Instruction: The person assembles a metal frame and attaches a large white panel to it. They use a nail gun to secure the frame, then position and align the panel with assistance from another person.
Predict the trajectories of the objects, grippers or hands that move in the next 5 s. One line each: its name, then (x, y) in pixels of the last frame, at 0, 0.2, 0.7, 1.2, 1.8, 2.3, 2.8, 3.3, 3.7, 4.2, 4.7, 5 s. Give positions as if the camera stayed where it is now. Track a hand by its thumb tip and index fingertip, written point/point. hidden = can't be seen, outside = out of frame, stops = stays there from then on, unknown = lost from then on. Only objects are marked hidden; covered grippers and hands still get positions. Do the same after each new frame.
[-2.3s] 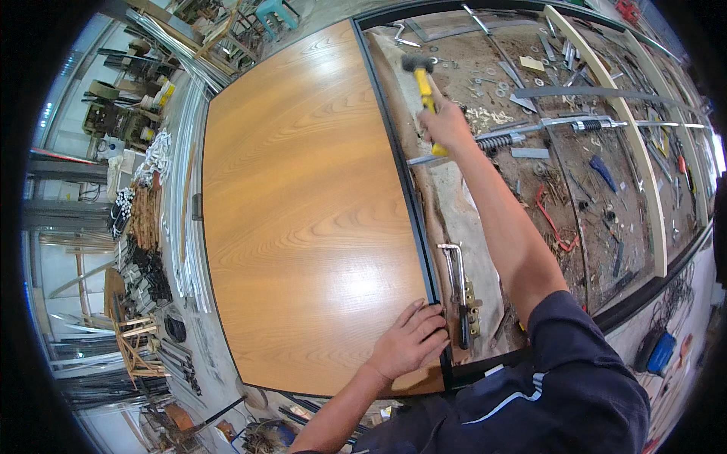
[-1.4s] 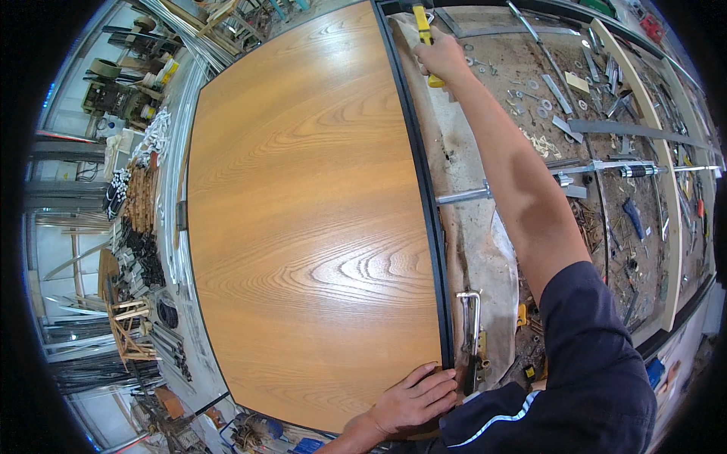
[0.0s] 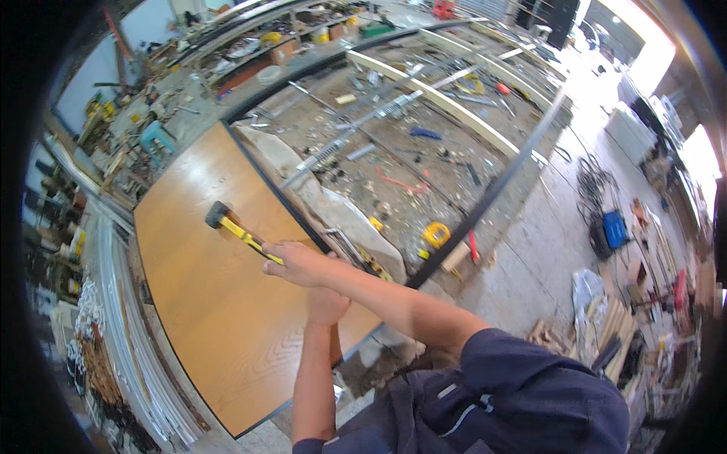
left hand: (350, 282)/(348, 269) (344, 277)/(343, 271) (344, 284)/(335, 267) (322, 290)/(304, 280) (322, 302)/(304, 284) (352, 313)/(325, 296) outside outside outside outside (134, 381)/(139, 384) (139, 359)/(143, 363)
right hand: (266, 268)/(266, 251) (393, 303)/(384, 291) (492, 408)/(489, 410) (503, 394)/(498, 393) (478, 411)/(472, 411) (500, 387)/(496, 387) (474, 389)/(471, 387) (319, 450)/(318, 442) outside (189, 388)/(194, 382) (199, 385)/(205, 385) (170, 323)/(175, 321)

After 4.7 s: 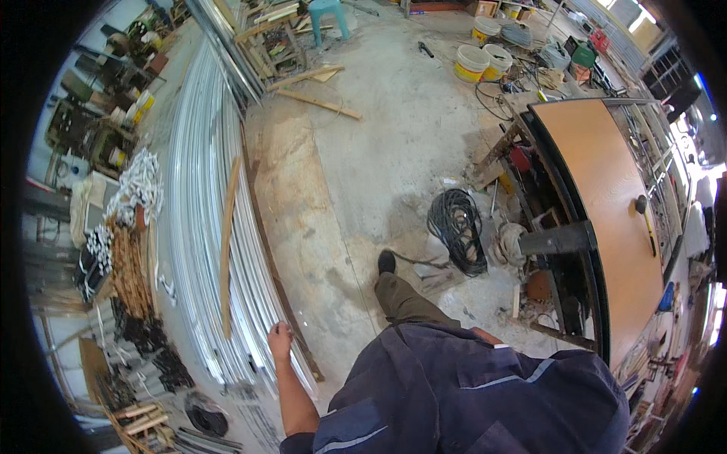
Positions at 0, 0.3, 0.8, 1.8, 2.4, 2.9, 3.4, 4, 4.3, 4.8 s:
blue pneumatic nail gun: hidden hidden (521, 91) (521, 91) (521, 91) (521, 91) (521, 91) (522, 89) (540, 60) (575, 34)
left hand: (282, 324)/(288, 328) (319, 290)/(319, 296) (311, 153)/(312, 162) (425, 66)/(417, 67) (531, 47)/(527, 50) (523, 72)/(521, 73) (513, 85)/(508, 86) (515, 87)/(508, 83) (532, 61)/(530, 56) (565, 32)/(564, 29)
right hand: (464, 340)/(463, 338) (444, 250)/(441, 248) (432, 183)/(432, 182) (517, 69)/(517, 73) (538, 75)/(536, 82) (528, 82)/(523, 87) (532, 86)/(527, 87) (534, 89)/(531, 91) (544, 78)/(541, 81) (557, 36)/(564, 38)

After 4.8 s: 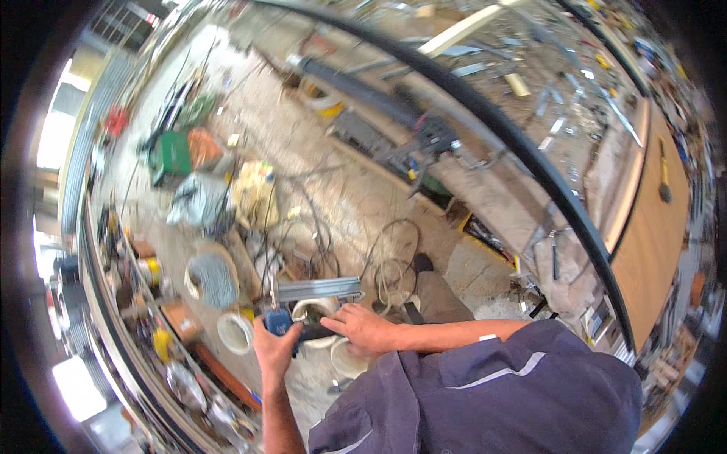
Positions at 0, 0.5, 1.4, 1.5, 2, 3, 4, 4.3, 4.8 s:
blue pneumatic nail gun: (307, 316) (426, 254) (631, 283) (633, 278) (638, 265) (631, 261) (666, 184) (656, 186) (665, 157)
translucent beige air hose: (392, 267) (445, 293) (534, 334) (541, 330) (578, 322) (564, 304) hidden hidden (641, 252)
left hand: (297, 325)/(273, 320) (399, 250)/(388, 245) (520, 122)/(514, 120) (562, 151)/(555, 148) (617, 224)/(605, 226) (621, 233)/(606, 233) (519, 115)/(519, 112) stops
right hand: (349, 344)/(324, 321) (403, 281)/(410, 238) (632, 278)/(627, 281) (632, 271)/(627, 275) (631, 269)/(625, 274) (616, 275)/(614, 286) (665, 172)/(662, 179) (653, 176)/(653, 185) (664, 145)/(662, 151)

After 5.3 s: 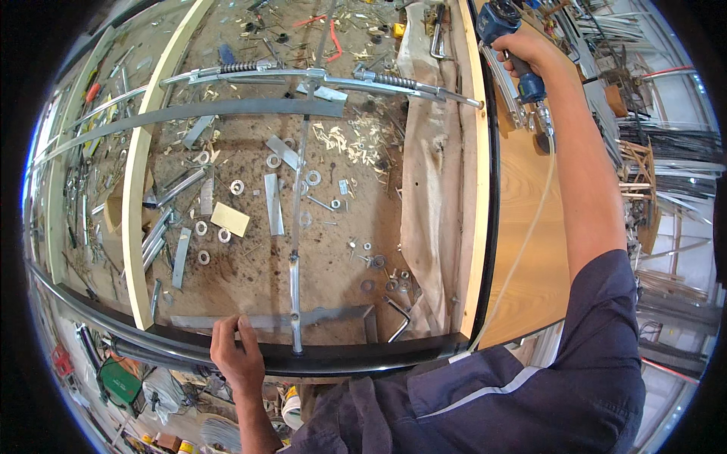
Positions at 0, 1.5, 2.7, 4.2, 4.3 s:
blue pneumatic nail gun: (509, 51) (349, 367) (237, 358) (194, 354) (192, 355)
translucent beige air hose: (525, 238) (291, 423) outside (240, 445) (237, 451)
left hand: (241, 322)/(238, 320) (288, 429)/(285, 421) unknown
right hand: (492, 46)/(499, 54) outside/(295, 441) outside/(213, 453) (163, 417)/(161, 410) (161, 416)/(160, 410)

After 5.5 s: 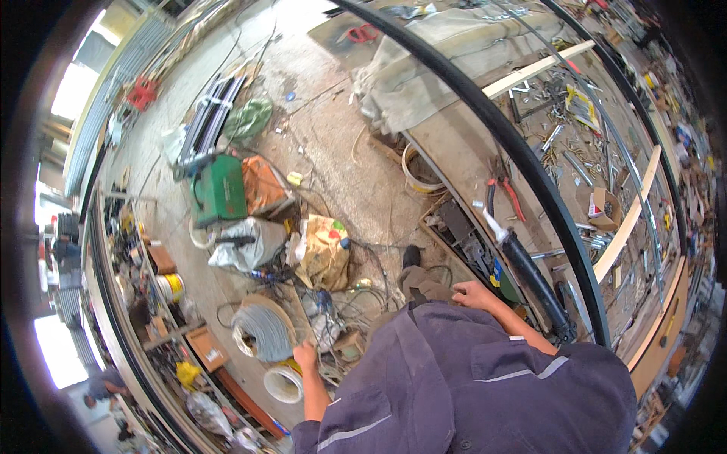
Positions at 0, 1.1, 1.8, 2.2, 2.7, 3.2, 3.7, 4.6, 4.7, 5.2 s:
black caulking gun: (534, 278) (534, 278) (550, 302) (563, 321) (647, 310) (666, 314) (660, 341) (683, 278) (687, 272) (693, 214)
long grey metal strip: (596, 113) (596, 113) (596, 113) (596, 113) (596, 113) (596, 113) (571, 118) (596, 138) (589, 128) (589, 128)
left hand: (306, 339)/(306, 346) (507, 252)/(520, 243) (508, 273)/(529, 261) (516, 278)/(543, 269) (593, 237)/(623, 228) (595, 144)/(590, 149) (575, 92)/(573, 99) (617, 151)/(613, 159) (616, 168)/(608, 170) (558, 193)/(554, 189)
right hand: (453, 296)/(453, 285) (483, 344)/(482, 340) (529, 346)/(525, 348) (520, 365)/(515, 362) (578, 380)/(586, 351) (578, 406)/(589, 388) (587, 415)/(592, 403) (634, 360)/(636, 345) (643, 353)/(644, 337) (687, 246)/(684, 236)

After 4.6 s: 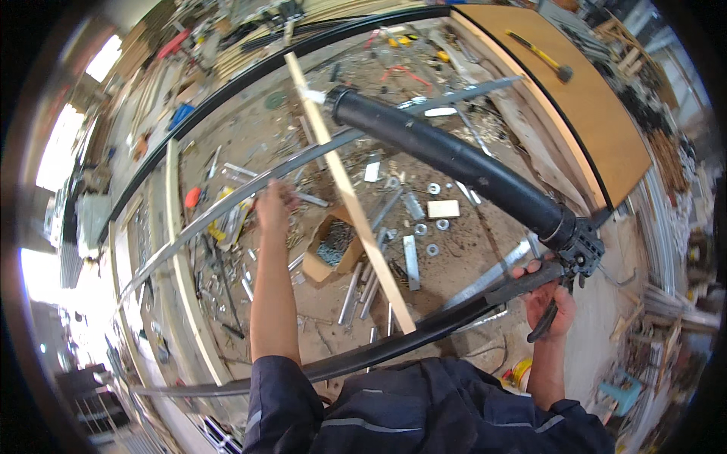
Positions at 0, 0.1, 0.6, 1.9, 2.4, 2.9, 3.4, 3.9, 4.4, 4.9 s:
black caulking gun: (460, 165) (451, 153) (358, 50) (334, 37) (354, 65) (396, 150) (472, 36) (490, 13) (480, 13) (455, 0)
long grey metal strip: (273, 176) (260, 188) stops
left hand: (273, 181)/(284, 186) (290, 196)/(296, 204) (302, 349)/(299, 349) (303, 351)/(300, 352) (304, 350)/(300, 352) (308, 346)/(305, 348) (298, 346)/(297, 351) (292, 353)/(294, 358) stops
right hand: (564, 291)/(547, 256) (563, 277)/(544, 240) (413, 69)/(395, 70) (373, 47)/(366, 54) (421, 86)/(413, 99) (501, 214)/(485, 206) (540, 74)/(520, 74) (521, 29)/(510, 32) (508, 30)/(497, 33) (490, 11)/(486, 19)

